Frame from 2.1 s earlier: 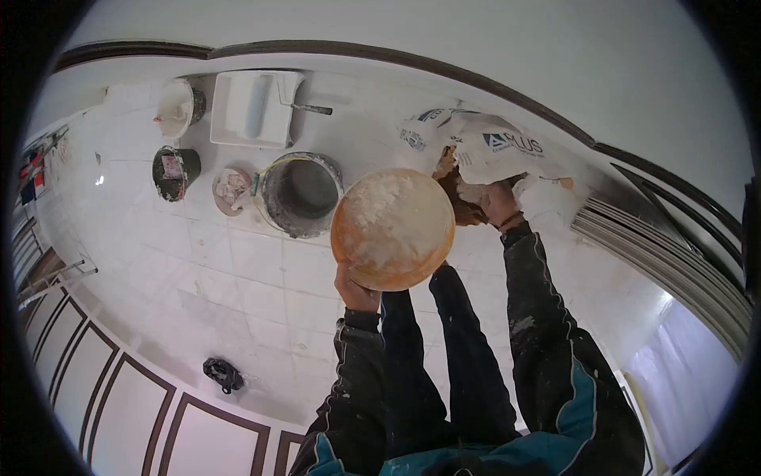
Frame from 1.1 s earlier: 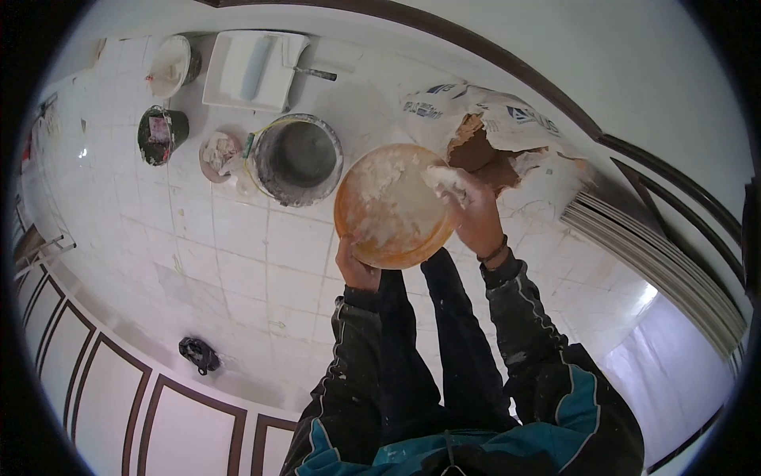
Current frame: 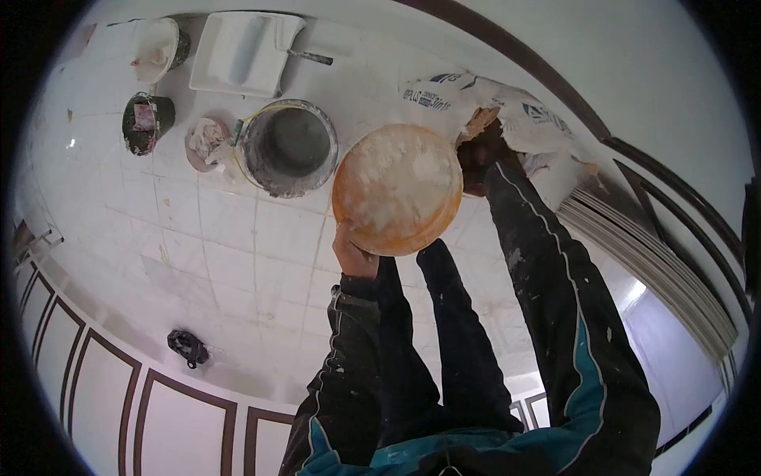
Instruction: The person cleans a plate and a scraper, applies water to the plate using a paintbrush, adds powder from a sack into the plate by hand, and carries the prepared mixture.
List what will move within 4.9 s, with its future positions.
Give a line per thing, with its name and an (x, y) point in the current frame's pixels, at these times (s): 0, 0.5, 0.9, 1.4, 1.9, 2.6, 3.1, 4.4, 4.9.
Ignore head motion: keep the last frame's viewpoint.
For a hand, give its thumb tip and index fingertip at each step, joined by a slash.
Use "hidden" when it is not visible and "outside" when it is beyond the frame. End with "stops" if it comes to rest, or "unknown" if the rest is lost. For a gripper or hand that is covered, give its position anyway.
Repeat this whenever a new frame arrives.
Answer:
orange plastic plate: (397, 190) (400, 188) (405, 184) (404, 183) (402, 182) (394, 188) (386, 187) (378, 177) (398, 186)
left hand: (349, 219)/(355, 199) (351, 217)/(357, 199) (353, 208)/(364, 192) (355, 207)/(364, 192) (355, 209)/(360, 191) (339, 214)/(349, 197) (339, 216)/(340, 195) (351, 223)/(350, 200) (373, 230)/(366, 203)
right hand: (458, 136)/(455, 128) (492, 159)/(486, 140) (479, 169)/(468, 160) (460, 181)/(455, 156) (435, 213)/(425, 192) (493, 162)/(492, 145) (479, 154)/(480, 140) (479, 152)/(483, 148) (477, 157)/(480, 138)

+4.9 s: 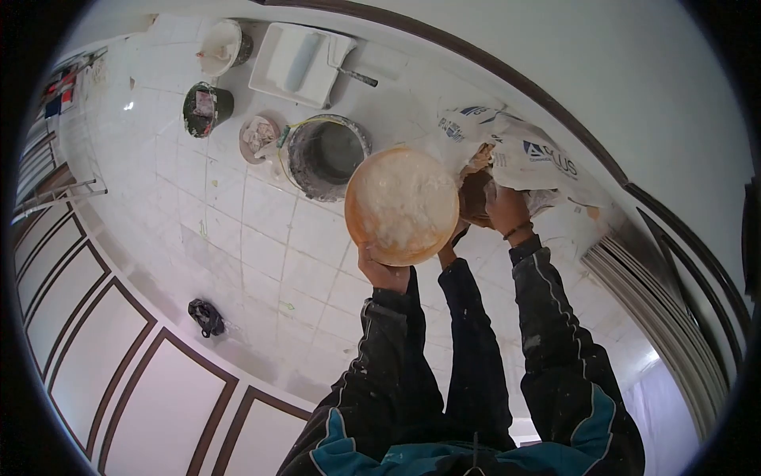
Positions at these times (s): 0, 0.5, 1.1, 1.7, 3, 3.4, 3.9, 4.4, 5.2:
left hand: (372, 240)/(373, 216) (375, 249)/(376, 226) (373, 249)/(375, 228) (372, 243)/(379, 224) (354, 239)/(363, 222) (359, 240)/(367, 221) stops
right hand: (485, 190)/(491, 172) (457, 181)/(459, 161) (488, 186)/(490, 165) (428, 190)/(423, 177) (496, 184)/(490, 171) (503, 192)/(499, 179) (394, 185)/(394, 178) (422, 194)/(422, 177) (427, 198)/(428, 178)

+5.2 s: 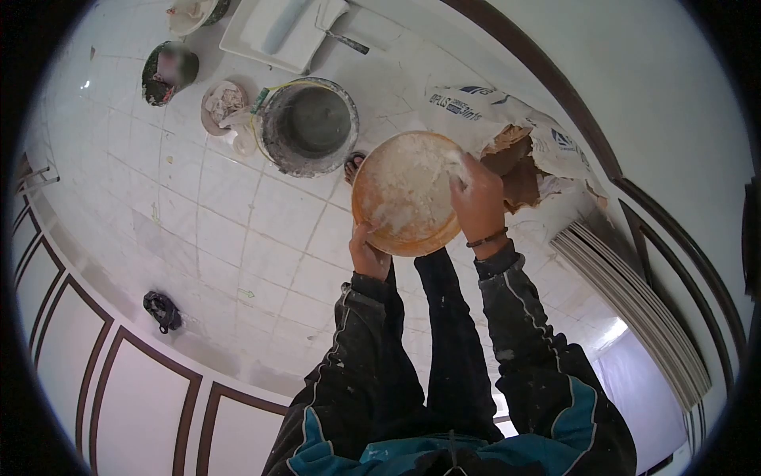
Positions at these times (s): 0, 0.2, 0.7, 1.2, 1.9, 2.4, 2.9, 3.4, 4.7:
orange plastic plate: (410, 194) (408, 194) (411, 191) (412, 188) (413, 185) (382, 183) (365, 204) (323, 199) (288, 348)
left hand: (370, 224)/(374, 202) (370, 224)/(373, 201) (368, 222)/(372, 202) (370, 219)/(374, 199) (371, 215)/(375, 196) (342, 219)/(344, 201) (331, 243)/(337, 218) (306, 244)/(306, 221) (287, 374)/(284, 355)
right hand: (455, 176)/(457, 154) (456, 174)/(458, 153) (455, 197)/(455, 184) (456, 208)/(453, 187) (431, 188)/(424, 168) (499, 169)/(497, 159) (480, 172)/(487, 159) (483, 173)/(487, 162) (514, 280)/(526, 269)

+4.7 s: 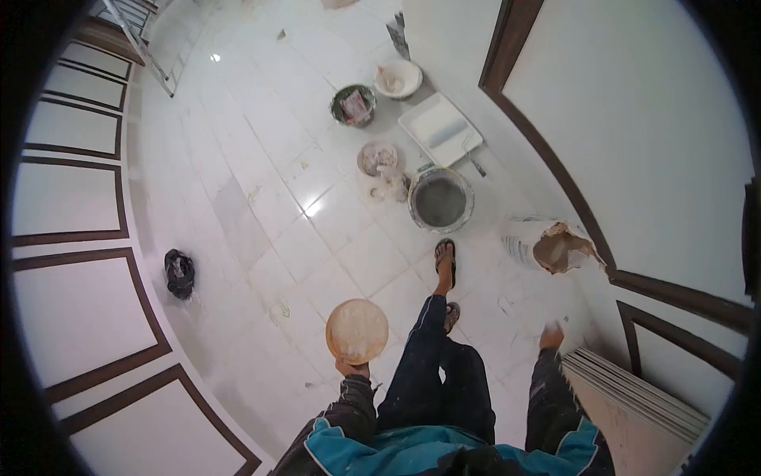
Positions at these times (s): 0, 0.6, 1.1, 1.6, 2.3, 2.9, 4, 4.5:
orange plastic plate: (357, 331) (279, 328) (224, 322) (205, 248) (215, 113) (265, 113) (288, 119) (309, 124)
right hand: (546, 324)/(553, 321) (486, 337)/(494, 343) (396, 293)/(406, 292) (354, 256)/(362, 257) (313, 156)/(319, 158) (343, 96)/(352, 94) (346, 108)/(354, 106) (341, 104)/(347, 106)

